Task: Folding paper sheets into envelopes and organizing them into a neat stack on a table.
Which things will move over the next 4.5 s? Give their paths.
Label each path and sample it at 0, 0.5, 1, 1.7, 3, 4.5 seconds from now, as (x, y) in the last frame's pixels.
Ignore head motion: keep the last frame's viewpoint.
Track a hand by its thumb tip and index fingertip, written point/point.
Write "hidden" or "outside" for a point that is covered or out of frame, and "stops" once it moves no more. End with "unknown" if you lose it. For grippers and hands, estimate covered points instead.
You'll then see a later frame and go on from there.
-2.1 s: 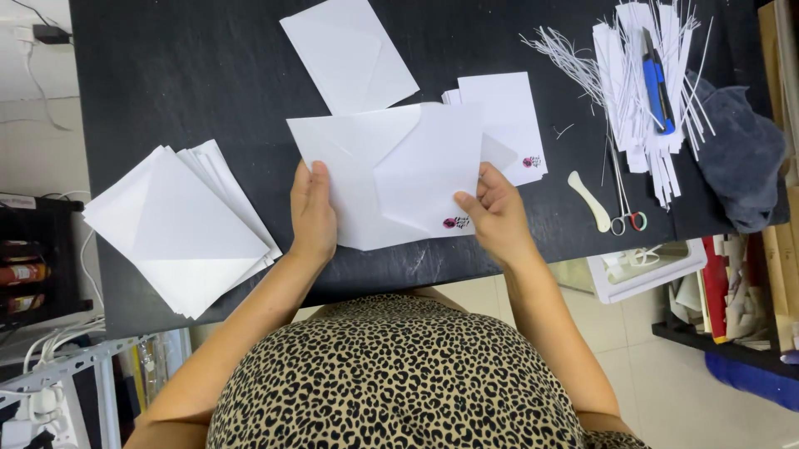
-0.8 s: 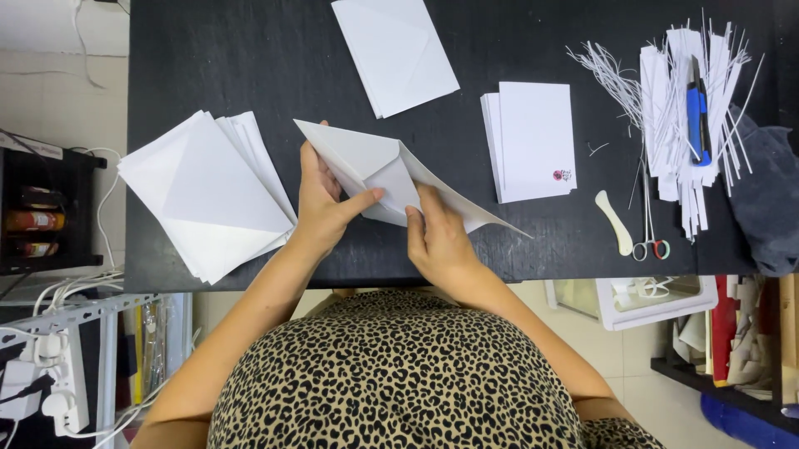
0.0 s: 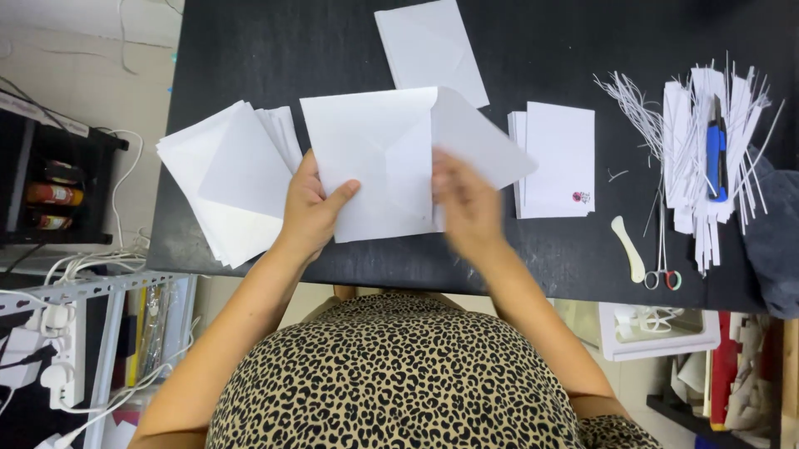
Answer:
white envelope: (377, 162) (322, 196) (207, 186) (255, 160) stops
white envelope: (431, 52) (431, 52) (431, 52) (431, 52) (420, 183) (403, 191)
white card with red logo: (559, 158) (559, 158) (559, 158) (559, 158) (535, 156) (489, 199)
left hand: (354, 178)/(340, 152) (307, 197)/(297, 175) (282, 168)/(272, 136) (387, 106)/(430, 43) (368, 242)/(447, 212) (414, 222)/(401, 183)
right hand: (441, 171)/(434, 161) (353, 136)/(351, 140) (280, 183)/(284, 176) (551, 174)/(608, 158) (537, 184)/(557, 168) (507, 233)/(540, 187)

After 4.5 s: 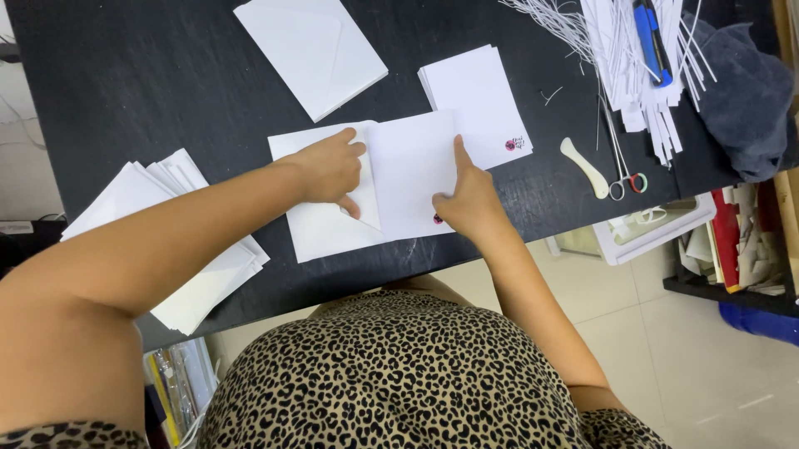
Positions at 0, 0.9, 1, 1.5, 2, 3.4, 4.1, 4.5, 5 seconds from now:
white envelope: (331, 193) (313, 201) (310, 202) (311, 162) (306, 173) (328, 167) (190, 223) (159, 244) (148, 228)
white card with red logo: (413, 175) (389, 165) (383, 165) (408, 139) (394, 152) (358, 165) hidden hidden hidden
left hand: (352, 222)/(326, 186) (326, 167)/(315, 132) (317, 160)/(312, 131) (255, 163)/(264, 147) (264, 173)/(273, 158) (307, 178)/(291, 154) (148, 262)/(93, 250) (176, 208)/(144, 181) (228, 128)/(192, 72)
right hand: (439, 208)/(459, 145) (419, 185)/(424, 131) (414, 182)/(417, 138) (445, 160)/(443, 126) (424, 170)/(419, 139) (367, 178)/(358, 150) (234, 208)/(228, 194) (199, 229)/(184, 199) (375, 160)/(375, 130)

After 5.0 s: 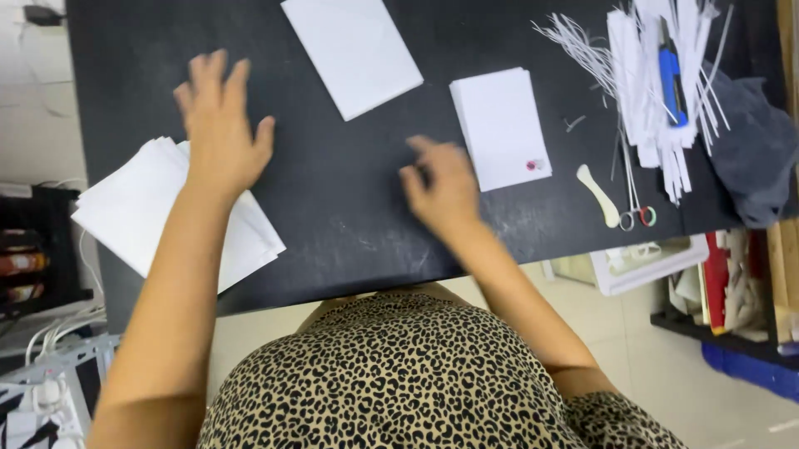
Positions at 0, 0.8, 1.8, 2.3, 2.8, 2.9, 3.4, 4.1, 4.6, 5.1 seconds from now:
white envelope: (352, 50) (344, 97) (388, 187) (389, 187) (373, 189) (369, 194) (375, 235) (375, 235) (380, 229) (370, 195)
white card with red logo: (503, 128) (503, 128) (497, 128) (571, 115) (459, 191) (457, 190) (433, 194) (435, 193) (435, 184) (432, 178)
left hand: (268, 121)/(243, 64) (371, 149)/(342, 146) (340, 215)/(422, 216) (319, 226)/(423, 210) (339, 208)/(378, 206) (334, 227)/(367, 219) (380, 256)/(367, 216) (401, 220)/(380, 194) (397, 199)/(394, 188) (329, 186)/(296, 161)
right hand: (408, 169)/(412, 140) (499, 172)/(552, 142) (489, 135)/(537, 98) (595, 113)/(636, 91) (467, 212)/(502, 172) (475, 206)/(511, 160) (457, 208)/(466, 152) (470, 209)/(468, 149) (475, 205)/(461, 142) (457, 193)/(459, 148)

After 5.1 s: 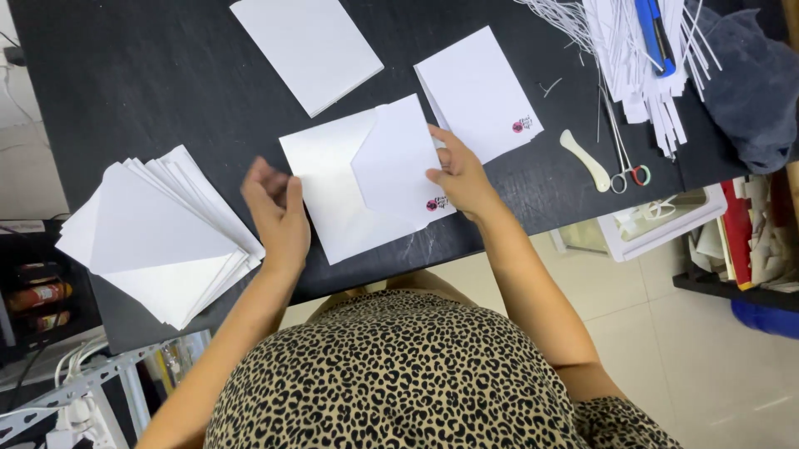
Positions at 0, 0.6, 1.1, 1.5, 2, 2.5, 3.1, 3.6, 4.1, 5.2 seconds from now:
white envelope: (340, 187) (313, 177) (262, 183) (108, 234) (139, 227) stops
white card with red logo: (402, 162) (345, 162) hidden hidden hidden hidden hidden hidden hidden hidden
white envelope: (307, 49) (307, 49) (307, 49) (307, 49) (307, 49) (321, 36) (320, 171) (338, 178) (327, 179) (337, 209)
white card with red logo: (481, 94) (481, 94) (481, 94) (481, 94) (481, 94) (481, 94) (499, 95) (449, 113) (396, 188) (404, 180)
left hand: (297, 182)/(261, 161) (299, 182)/(282, 164) (249, 193)/(220, 170) (164, 225)/(111, 186) (183, 185)/(128, 150) (278, 82)/outside (358, 202)/(355, 217) (361, 246)/(390, 192) (315, 251)/(349, 213) (368, 222)/(344, 197)
right hand: (429, 174)/(426, 128) (365, 176)/(357, 173) (299, 147)/(294, 147) (190, 235)/(180, 227) (344, 167)/(343, 156) (484, 138)/(540, 82) (517, 130)/(535, 123) (460, 167)/(466, 139) (416, 230)/(433, 190) (420, 180)/(420, 143)

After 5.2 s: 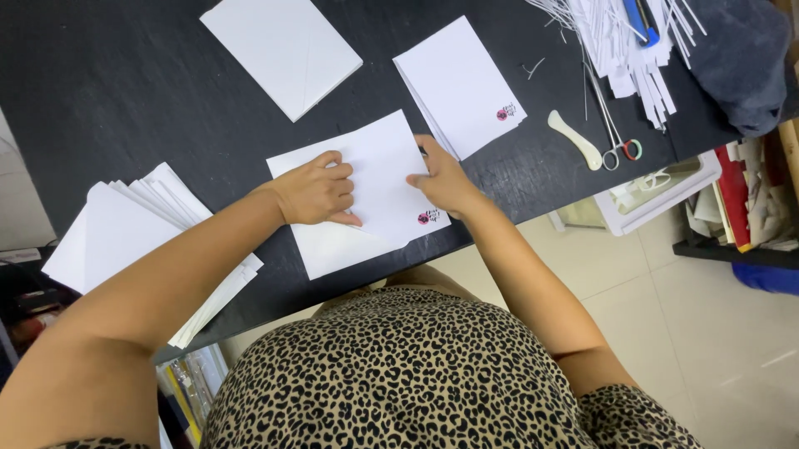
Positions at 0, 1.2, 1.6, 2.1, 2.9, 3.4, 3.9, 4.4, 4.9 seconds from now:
white envelope: (327, 215) (238, 201) (56, 315) (103, 291) (129, 258) stops
white card with red logo: (392, 178) (314, 172) hidden hidden hidden hidden hidden hidden hidden
white envelope: (282, 52) (282, 52) (282, 52) (282, 52) (304, 69) (311, 186) (341, 195) (323, 197) (328, 218)
white card with red logo: (461, 86) (461, 86) (461, 86) (461, 86) (461, 86) (475, 82) (465, 95) (415, 200) (421, 196)
left hand: (360, 224)/(333, 201) (252, 207)/(224, 184) (22, 324)/outside (160, 232)/(123, 209) (258, 98)/(249, 31) (359, 207)/(350, 225) (360, 266)/(390, 203) (338, 270)/(351, 225) (363, 242)/(332, 206)
right hand: (408, 177)/(405, 139) (401, 90)/(396, 64) (148, 212)/(149, 189) (221, 262)/(203, 233) (469, 126)/(522, 60) (498, 115)/(513, 107) (482, 128)/(511, 84) (419, 225)/(447, 170) (433, 229)/(439, 161)

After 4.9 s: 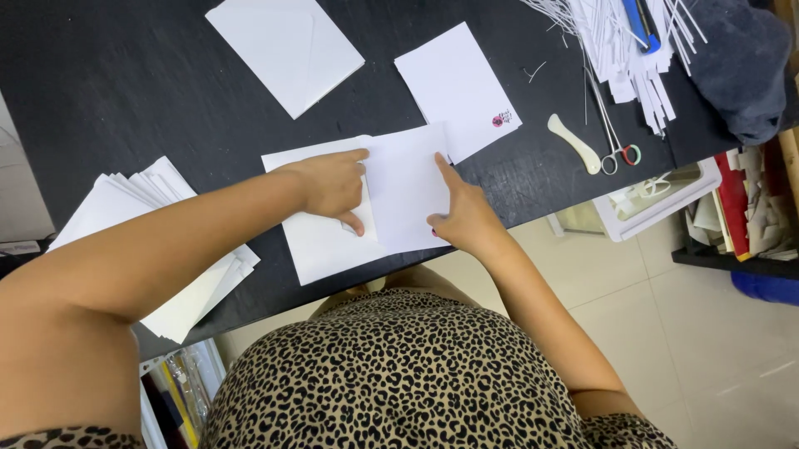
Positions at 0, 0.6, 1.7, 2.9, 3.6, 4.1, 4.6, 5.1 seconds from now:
white envelope: (325, 215) (328, 218) (317, 153) (124, 273) (136, 246) stops
white card with red logo: (409, 188) (401, 187) (377, 132) hidden hidden hidden hidden hidden
white envelope: (286, 50) (286, 50) (286, 50) (286, 50) (286, 50) (286, 50) (301, 56) (312, 172)
left hand: (359, 239)/(328, 203) (361, 242)/(338, 204) (271, 161)/(272, 134) (161, 231)/(128, 206) (250, 115)/(222, 37) (259, 91)/outside (259, 94)/(248, 20) (360, 203)/(351, 222)
right hand: (428, 228)/(436, 161) (434, 216)/(403, 163) (391, 146)/(390, 110) (166, 237)/(149, 210) (400, 130)/(453, 69) (449, 133)/(511, 69) (497, 98)/(505, 96) (498, 117)/(498, 99)

